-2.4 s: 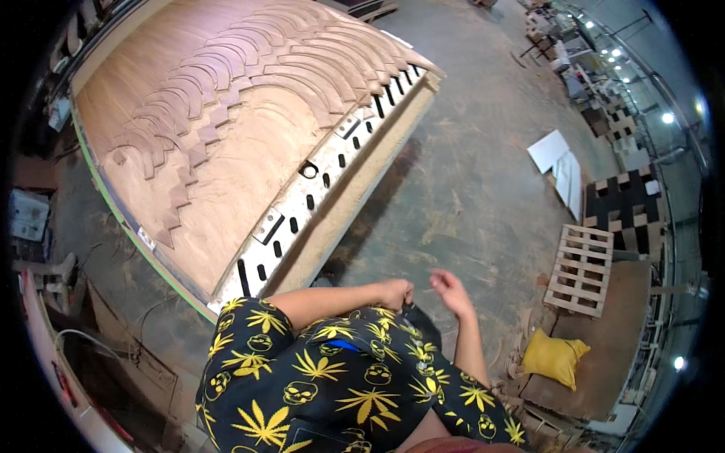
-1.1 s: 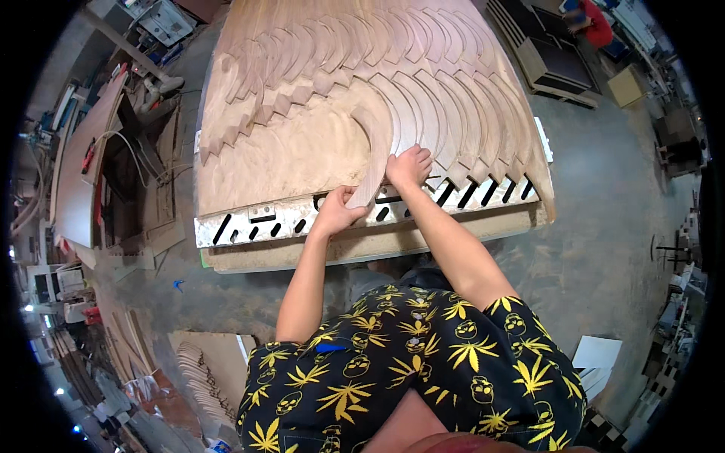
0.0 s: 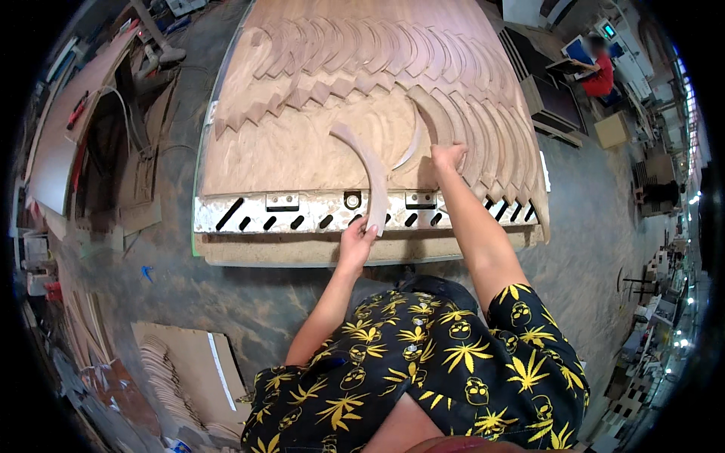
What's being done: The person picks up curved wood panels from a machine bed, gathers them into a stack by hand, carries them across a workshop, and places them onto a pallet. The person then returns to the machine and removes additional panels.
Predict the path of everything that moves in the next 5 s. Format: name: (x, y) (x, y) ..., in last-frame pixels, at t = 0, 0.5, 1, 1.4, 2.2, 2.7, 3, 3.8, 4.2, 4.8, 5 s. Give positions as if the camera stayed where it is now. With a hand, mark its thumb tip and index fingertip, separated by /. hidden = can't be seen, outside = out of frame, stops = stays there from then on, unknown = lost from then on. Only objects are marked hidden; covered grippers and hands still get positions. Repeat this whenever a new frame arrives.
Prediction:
stack of curved wood panels: (373, 170) (378, 161) (373, 153) (366, 139) (344, 181) (351, 222) (357, 228) (375, 189) (370, 173) (344, 204) (341, 214)
curved wood panel: (439, 120) (421, 125) (377, 149) hidden hidden hidden hidden hidden hidden hidden hidden
curved wood panel: (472, 134) (472, 134) (472, 134) (472, 134) (472, 134) (457, 138) (463, 136) (408, 136) (386, 175) hidden hidden
left hand: (377, 225)/(374, 215) (386, 221)/(380, 206) (368, 218)/(364, 208) (361, 214)/(359, 205) (355, 174)/(360, 172) (338, 204)/(341, 199) (340, 212)/(348, 208) (362, 171)/(373, 170) (355, 159)/(378, 159) (327, 184)/(340, 182) (321, 192)/(332, 190)
right hand: (436, 149)/(459, 146) (423, 166)/(441, 149) (380, 188)/(401, 170) (388, 174)/(402, 154) (377, 211)/(391, 178) (438, 160)/(456, 159) (444, 158)/(466, 159) (419, 188)/(431, 160) (398, 215)/(410, 180) (468, 166)/(481, 170) (470, 167)/(481, 171)

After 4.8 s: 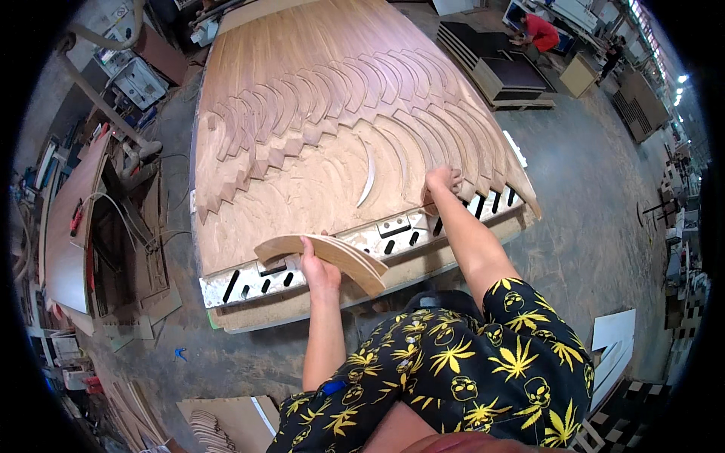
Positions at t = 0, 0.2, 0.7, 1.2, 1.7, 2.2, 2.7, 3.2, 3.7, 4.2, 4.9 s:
stack of curved wood panels: (326, 249) (327, 259) (323, 269) (334, 247) (343, 227) (343, 239) (342, 259) (346, 251) (358, 224) (365, 244) (373, 245)
curved wood panel: (431, 145) (435, 146) (439, 140) (413, 133) (345, 208) hidden hidden hidden hidden hidden hidden
curved wood panel: (450, 142) (450, 142) (450, 142) (450, 142) (450, 142) (458, 148) (455, 140) (444, 131) (366, 204) hidden hidden
curved wood panel: hidden hidden hidden hidden (472, 144) (472, 144) (472, 144) (472, 144) (472, 144) (471, 148) (458, 133)
left hand: (304, 237)/(316, 231) (302, 245)/(312, 240) (295, 256)/(308, 249) (309, 234)/(325, 228) (304, 219)/(328, 198) (298, 229)/(319, 211) (295, 250)/(318, 231) (304, 244)/(325, 225) (309, 219)/(335, 196) (311, 232)/(330, 209) (322, 232)/(337, 210)
right hand: (437, 173)/(452, 171) (440, 173)/(453, 172) (441, 168)/(459, 163) (426, 171)/(433, 149) (380, 229)/(371, 210) (454, 179)/(461, 170) (450, 172)/(468, 167) (452, 165)/(456, 146) (397, 221)/(388, 206) (463, 168)/(476, 161) (462, 158)/(466, 141)

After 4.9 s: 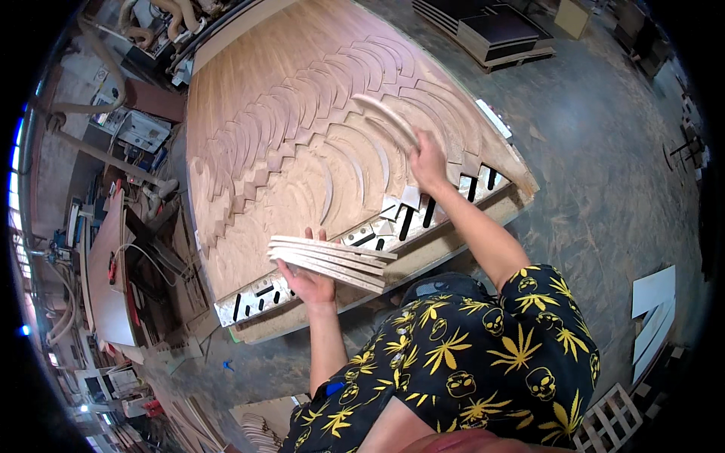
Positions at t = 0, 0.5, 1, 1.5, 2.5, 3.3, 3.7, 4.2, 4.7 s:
stack of curved wood panels: (332, 259) (371, 212) (373, 233) (345, 250) (365, 426) outside outside outside outside
curved wood panel: (400, 123) (382, 192) hidden hidden hidden hidden hidden hidden hidden
curved wood panel: (450, 122) (450, 122) (449, 119) (439, 104) (305, 327) outside outside outside hidden
left hand: (279, 258)/(293, 233) (326, 202)/(348, 184) (323, 224)/(340, 201) (296, 251)/(307, 224) (357, 450)/(341, 429) outside outside outside outside
right hand: (415, 148)/(414, 129) (397, 206)/(390, 192) (439, 149)/(458, 139) (452, 138)/(457, 116) (346, 304)/(337, 295) outside outside outside outside

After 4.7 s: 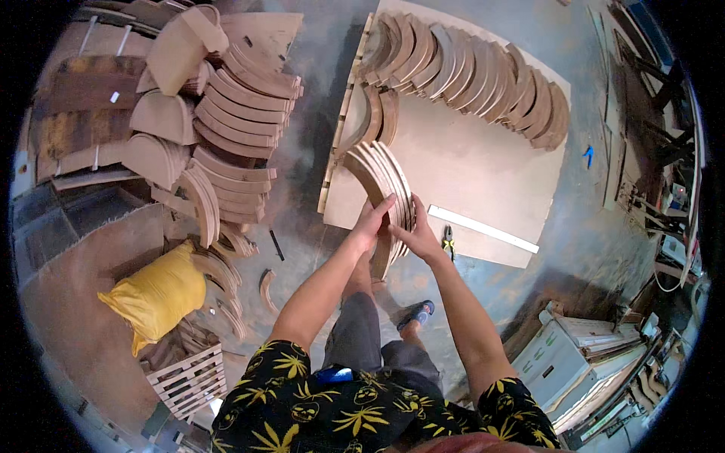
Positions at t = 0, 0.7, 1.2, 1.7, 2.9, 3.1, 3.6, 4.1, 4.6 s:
stack of curved wood panels: (387, 195) (391, 122) (393, 116) (391, 115) (386, 125) stops
left hand: (394, 195)/(392, 189) (404, 128)/(383, 126) (406, 127)/(387, 122) (398, 126)/(386, 121) (382, 130)/(368, 121) (380, 120)/(367, 112) (370, 128)/(359, 118) (375, 126)/(362, 119) (375, 124)/(365, 117)
right hand: (393, 225)/(414, 195) (403, 140)/(394, 141) (407, 135)/(398, 137) (401, 135)/(404, 133) (397, 134)/(404, 132) (394, 136)/(403, 133) (389, 149)/(400, 146) (389, 138)/(401, 137) (380, 134)/(399, 133)

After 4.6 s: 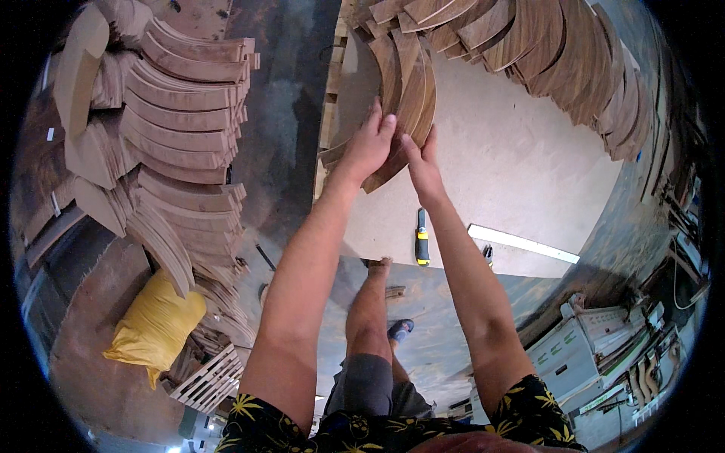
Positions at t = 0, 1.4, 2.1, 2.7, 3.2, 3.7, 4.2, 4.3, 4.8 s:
stack of curved wood panels: (409, 111) (405, 101) (396, 96) (406, 102) (399, 102) (404, 108) (397, 106) (401, 104) (407, 110)
left hand: (393, 118)/(375, 100) (406, 148)/(389, 115) (375, 133)/(357, 107) (393, 129)/(392, 118) (375, 130)/(353, 106) (381, 142)/(359, 102) (387, 145)/(358, 101) (390, 145)/(362, 102) (390, 144)/(363, 106)
right hand: (403, 136)/(430, 124) (437, 261)/(451, 249) (466, 322)/(473, 315) (422, 143)/(456, 128) (397, 121)/(437, 104) (406, 134)/(453, 118) (443, 152)/(480, 133) (454, 151)/(489, 136) (432, 133)/(472, 127)

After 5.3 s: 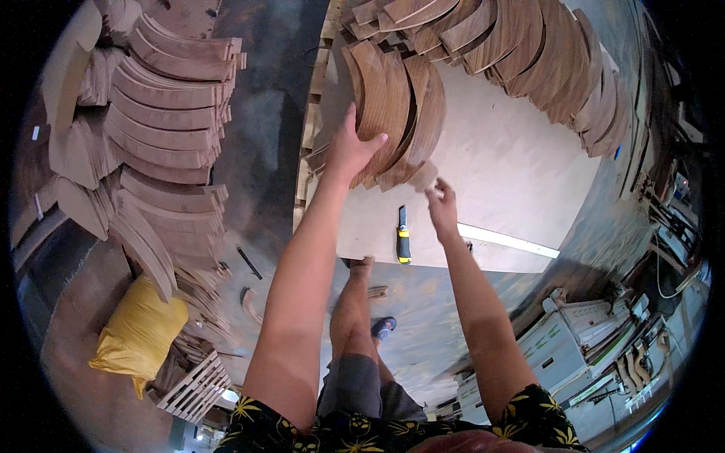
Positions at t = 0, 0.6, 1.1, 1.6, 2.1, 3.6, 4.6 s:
stack of curved wood panels: (393, 113) (391, 117) (394, 117) (392, 118) (391, 120) (395, 144) hidden
left hand: (385, 137)/(351, 104) (370, 146)/(350, 115) (366, 145)/(349, 131) (373, 141)/(347, 123) (360, 143)/(340, 130) (336, 310)/(324, 296) (516, 357)/(511, 341)
right hand: (426, 190)/(437, 179) (438, 275)/(441, 266) (430, 273)/(432, 264) (427, 277)/(430, 267) (423, 282)/(425, 272) (470, 382)/(471, 377) (425, 408)/(419, 405)

